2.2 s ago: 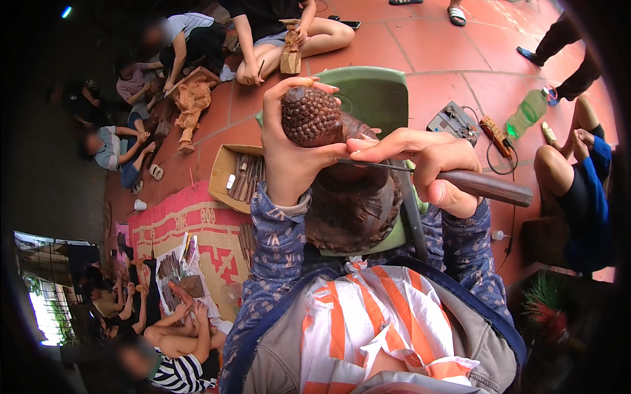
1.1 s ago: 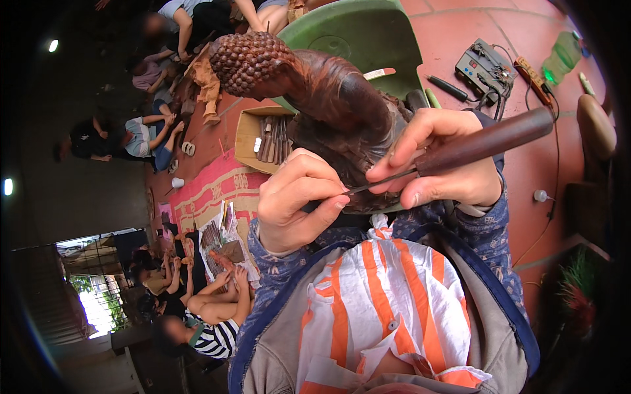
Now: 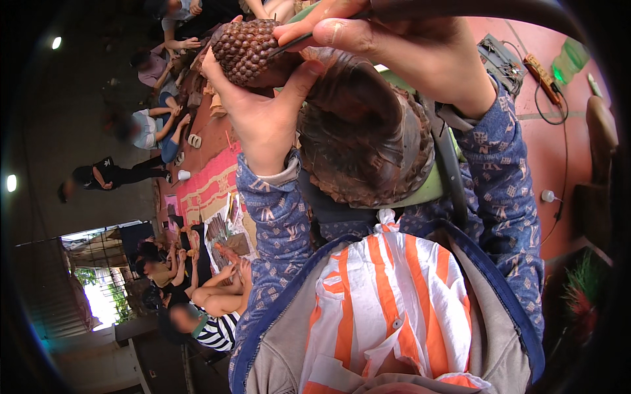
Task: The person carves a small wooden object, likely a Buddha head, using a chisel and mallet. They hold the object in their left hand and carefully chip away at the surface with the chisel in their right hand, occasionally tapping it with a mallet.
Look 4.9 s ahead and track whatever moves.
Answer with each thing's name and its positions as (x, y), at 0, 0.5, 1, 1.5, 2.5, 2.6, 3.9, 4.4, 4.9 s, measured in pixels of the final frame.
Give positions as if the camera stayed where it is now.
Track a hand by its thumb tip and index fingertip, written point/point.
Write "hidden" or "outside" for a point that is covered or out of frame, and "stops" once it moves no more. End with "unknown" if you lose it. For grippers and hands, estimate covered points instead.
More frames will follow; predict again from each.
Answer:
wood-handled carving chisel: (414, 6) outside (413, 0) (422, 24) outside outside outside (429, 19) outside
left hand: (318, 66)/(238, 25) (323, 62)/(242, 22) (331, 59)/(247, 22) (330, 56)/(244, 19) (332, 55)/(244, 21) (331, 55)/(244, 22) (339, 50)/(253, 12) stops
right hand: (323, 39)/(338, 32) (321, 28)/(328, 24) (320, 31)/(356, 26) (330, 43)/(359, 41) (311, 15)/outside (312, 17)/outside (353, 10)/outside (355, 24)/(359, 22) (348, 8)/(346, 12)

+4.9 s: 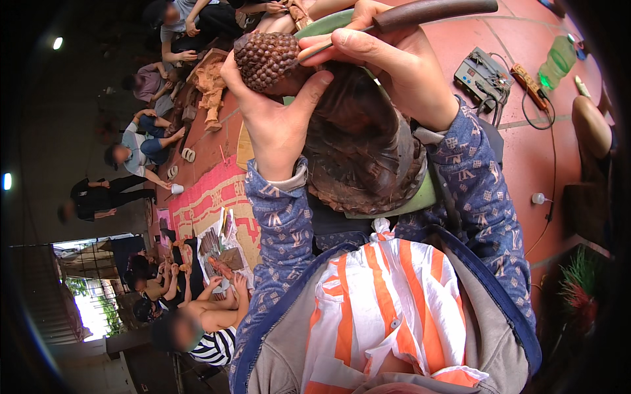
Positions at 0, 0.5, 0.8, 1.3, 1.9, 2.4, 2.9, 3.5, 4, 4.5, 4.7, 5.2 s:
wood-handled carving chisel: (394, 19) (419, 65) (415, 54) (415, 64) (423, 64) (412, 91) (387, 132) (392, 119) (413, 87) (397, 118) (402, 104) (424, 75)
right hand: (343, 36)/(341, 39) (358, 58)/(371, 58) (352, 52)/(362, 51) (344, 61)/(357, 51) (359, 58)/(376, 56) (342, 85)/(356, 76) (320, 106)/(339, 102) (328, 93)/(352, 92) (351, 78)/(372, 75) (327, 98)/(345, 92) (339, 101)/(355, 91) (362, 67)/(375, 66)

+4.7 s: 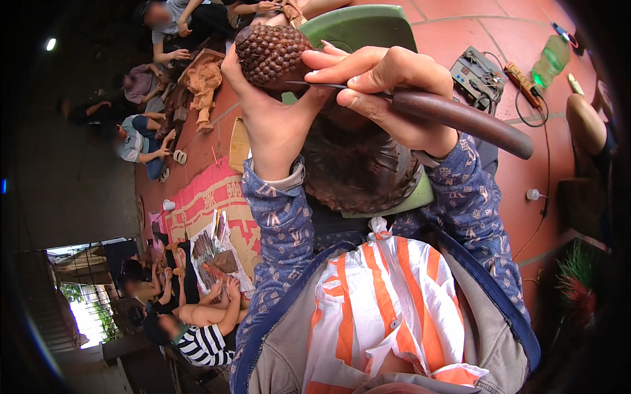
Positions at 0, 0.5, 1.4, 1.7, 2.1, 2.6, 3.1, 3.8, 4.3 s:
wood-handled carving chisel: (411, 102) (432, 74) (413, 107) (416, 164) (410, 182) (404, 139) (404, 141) (416, 101) (405, 136)
left hand: (334, 79)/(246, 34) (334, 80)/(255, 36) (342, 88)/(247, 32) (327, 140)/(245, 112) (321, 143)/(278, 118) (335, 92)/(235, 18) (335, 87)/(235, 20) (350, 91)/(230, 24) (348, 88)/(235, 20)
right hand: (347, 98)/(364, 88) (371, 63)/(384, 64) (348, 84)/(365, 77) (348, 151)/(368, 142) (402, 218)/(377, 174) (383, 161)/(367, 133) (375, 155)/(362, 129) (414, 113)/(375, 106) (390, 149)/(370, 130)

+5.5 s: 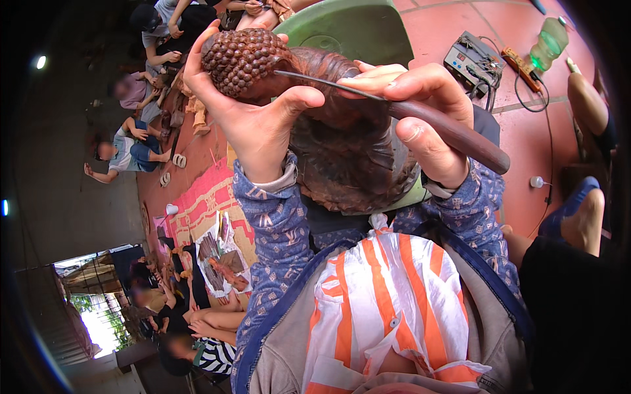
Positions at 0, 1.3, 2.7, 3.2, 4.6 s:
wood-handled carving chisel: (404, 109) (402, 93) (413, 94) (420, 89) (430, 46)
left hand: (327, 93)/(208, 30) (324, 89)/(209, 31) (330, 87)/(208, 32) (326, 76)/(208, 32) (327, 64)/(217, 30)
right hand: (398, 124)/(387, 86) (393, 118)/(396, 78) (396, 123)/(398, 94) (397, 113)/(391, 101) (409, 59)/(405, 47)

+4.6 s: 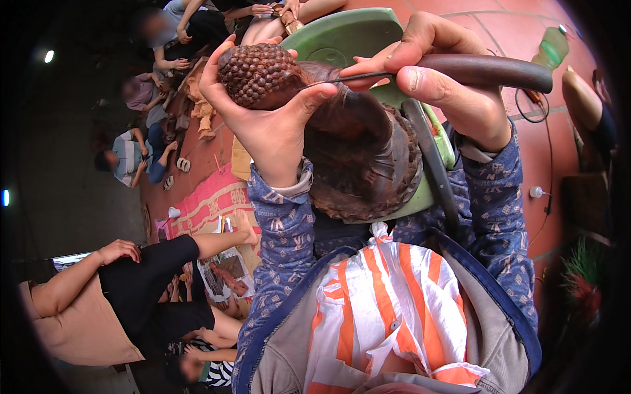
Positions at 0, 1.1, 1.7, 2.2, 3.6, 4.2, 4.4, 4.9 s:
wood-handled carving chisel: (429, 67) (405, 99) (411, 116) (416, 103) (412, 120) (413, 113) (412, 116) (431, 73)
left hand: (332, 82)/(229, 44) (339, 79)/(224, 24) (344, 90)/(229, 24) (345, 69)/(234, 9) (347, 70)/(227, 4) (348, 68)/(228, 5) (347, 66)/(227, 3) (349, 77)/(220, 10)
right hand: (409, 81)/(406, 68) (411, 107)/(379, 83) (407, 128)/(387, 105) (407, 112)/(388, 92) (392, 126)/(375, 100) (395, 124)/(377, 98) (391, 118)/(373, 96) (452, 51)/(396, 52)

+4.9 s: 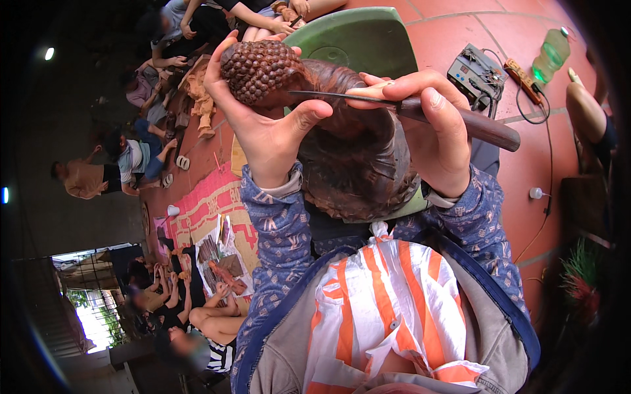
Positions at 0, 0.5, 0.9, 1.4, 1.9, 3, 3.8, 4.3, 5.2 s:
wood-handled carving chisel: (409, 107) (398, 85) (393, 96) (387, 101) (391, 112) (389, 125) (405, 107) (400, 116) (388, 131)
left hand: (337, 112)/(224, 40) (312, 96)/(223, 47) (311, 103)/(226, 52) (311, 111)/(227, 63) (328, 130)/(224, 69) (313, 117)/(227, 68) (324, 114)/(226, 69) (316, 112)/(226, 61) (308, 115)/(223, 58)
right hand: (430, 87)/(380, 87) (444, 34)/(364, 72) (448, 32)/(361, 80) (393, 49)/(354, 91) (397, 94)/(374, 111) (377, 147)/(354, 131) (378, 113)/(367, 111) (374, 125)/(356, 112) (365, 145)/(356, 122)

